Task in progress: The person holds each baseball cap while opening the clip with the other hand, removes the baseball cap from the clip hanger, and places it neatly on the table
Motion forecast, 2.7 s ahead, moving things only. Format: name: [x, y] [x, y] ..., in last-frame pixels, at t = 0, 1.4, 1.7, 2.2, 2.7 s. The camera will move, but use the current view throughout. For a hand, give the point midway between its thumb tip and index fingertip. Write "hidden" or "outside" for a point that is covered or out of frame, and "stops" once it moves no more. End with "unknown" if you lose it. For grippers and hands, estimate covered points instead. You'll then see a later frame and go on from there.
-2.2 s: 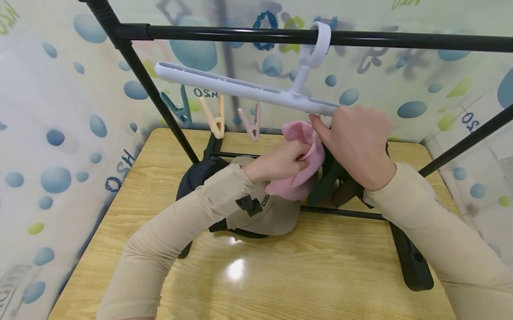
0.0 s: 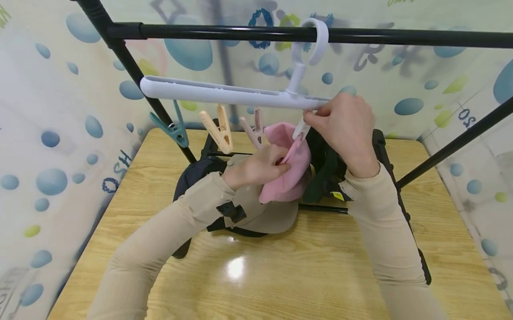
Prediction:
pink baseball cap: [292, 169] [280, 186] [279, 185] [282, 181] [287, 190]
lavender clip hanger: [289, 100] [282, 89] [283, 89] [292, 94] [300, 95]
left hand: [283, 167] [268, 176] [265, 175] [269, 171] [276, 177]
right hand: [310, 116] [341, 115] [336, 115] [353, 109] [373, 99]

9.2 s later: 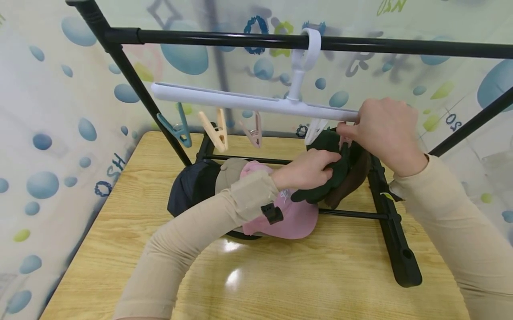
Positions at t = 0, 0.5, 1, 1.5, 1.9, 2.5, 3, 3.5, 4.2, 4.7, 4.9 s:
dark green baseball cap: [337, 167] [336, 166] [338, 164] [325, 201] [319, 194] [309, 198] [303, 200] [296, 203] stops
lavender clip hanger: [291, 106] [296, 106] [295, 102] [306, 104] [308, 104] [310, 102] [319, 102] [315, 96] [297, 93] [299, 97] [294, 100]
left hand: [333, 168] [327, 170] [331, 174] [320, 179] [313, 178] [293, 182] [280, 185] [268, 184] [258, 183] [252, 179] [256, 178]
right hand: [348, 132] [352, 124] [354, 116] [363, 116] [364, 114] [369, 113] [375, 94] [370, 111] [366, 128] [376, 122] [382, 117]

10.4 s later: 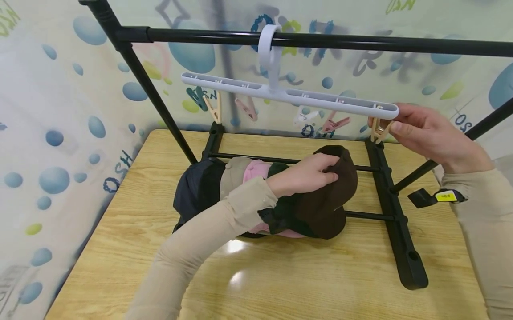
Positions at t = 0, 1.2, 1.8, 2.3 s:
brown baseball cap: [330, 196] [326, 198] [324, 204] [322, 205]
left hand: [336, 177] [322, 176] [302, 183] [287, 193]
right hand: [377, 120] [374, 130] [372, 133] [369, 138]

